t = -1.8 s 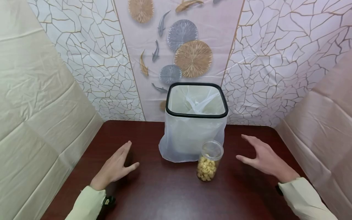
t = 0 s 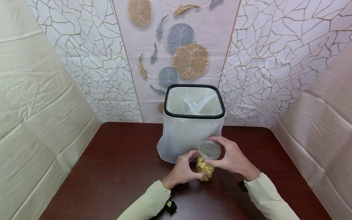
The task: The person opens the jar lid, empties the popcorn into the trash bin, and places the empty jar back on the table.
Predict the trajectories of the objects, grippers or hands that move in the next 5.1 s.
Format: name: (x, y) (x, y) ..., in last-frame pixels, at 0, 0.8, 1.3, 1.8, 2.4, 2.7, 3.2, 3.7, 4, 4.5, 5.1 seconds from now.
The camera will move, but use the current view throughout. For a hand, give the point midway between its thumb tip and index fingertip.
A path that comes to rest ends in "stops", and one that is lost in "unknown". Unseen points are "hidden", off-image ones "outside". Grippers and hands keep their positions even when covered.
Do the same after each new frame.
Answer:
clear plastic jar: (207, 163) (203, 165) (191, 164) (179, 164) (175, 165) (174, 167) (175, 167) (178, 168) (179, 173) (179, 168) (179, 168)
clear round jar lid: (210, 149) (209, 153) (202, 157) (190, 159) (186, 161) (186, 162) (188, 163) (191, 164) (191, 169) (191, 163) (191, 162)
yellow popcorn: (205, 169) (199, 168) (185, 167) (172, 167) (168, 168) (167, 170) (168, 170) (172, 171) (173, 175) (174, 171) (173, 170)
left hand: (208, 162) (209, 163) (196, 164) (180, 162) (175, 163) (175, 165) (178, 166) (182, 169) (184, 172) (184, 169) (184, 169)
right hand: (209, 149) (208, 153) (203, 158) (194, 158) (187, 161) (187, 161) (188, 164) (191, 165) (192, 169) (192, 159) (193, 162)

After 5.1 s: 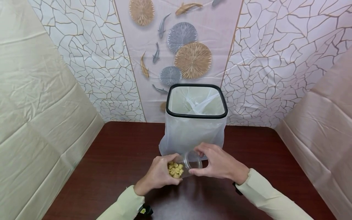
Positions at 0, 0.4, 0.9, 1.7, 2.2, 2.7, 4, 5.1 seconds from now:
clear plastic jar: (181, 167) (181, 166) (183, 167) (184, 166) (185, 166) (183, 165) (185, 166) (171, 164)
clear round jar lid: (193, 162) (193, 162) (195, 161) (197, 160) (198, 161) (196, 161) (198, 161) (214, 156)
yellow popcorn: (175, 170) (175, 170) (177, 170) (179, 168) (179, 169) (178, 168) (179, 169) (166, 167)
left hand: (186, 169) (185, 168) (187, 168) (188, 168) (189, 168) (187, 166) (189, 168) (176, 163)
right hand: (195, 162) (195, 161) (198, 160) (199, 158) (200, 162) (199, 160) (198, 161) (214, 156)

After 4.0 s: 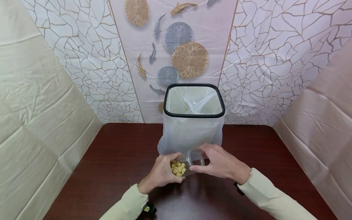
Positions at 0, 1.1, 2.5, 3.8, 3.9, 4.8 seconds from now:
clear plastic jar: (184, 166) (169, 164) (141, 160) (150, 99) (153, 97) (158, 91)
clear round jar lid: (196, 160) (212, 156) (225, 186) stops
yellow popcorn: (178, 169) (164, 167) (137, 164) (143, 100) (146, 98) (168, 96)
left hand: (188, 167) (174, 164) (147, 161) (152, 101) (153, 100) (163, 91)
right hand: (196, 160) (212, 155) (225, 183) (217, 103) (216, 103) unknown

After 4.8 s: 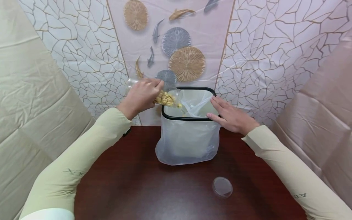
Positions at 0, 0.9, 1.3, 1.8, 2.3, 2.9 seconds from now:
clear plastic jar: (156, 94) (162, 82) (165, 84) (159, 88) (146, 110) (143, 134)
yellow popcorn: (166, 99) (179, 108) hidden hidden hidden hidden
left hand: (161, 93) (180, 84) (175, 82) (162, 91) (154, 110) (151, 133)

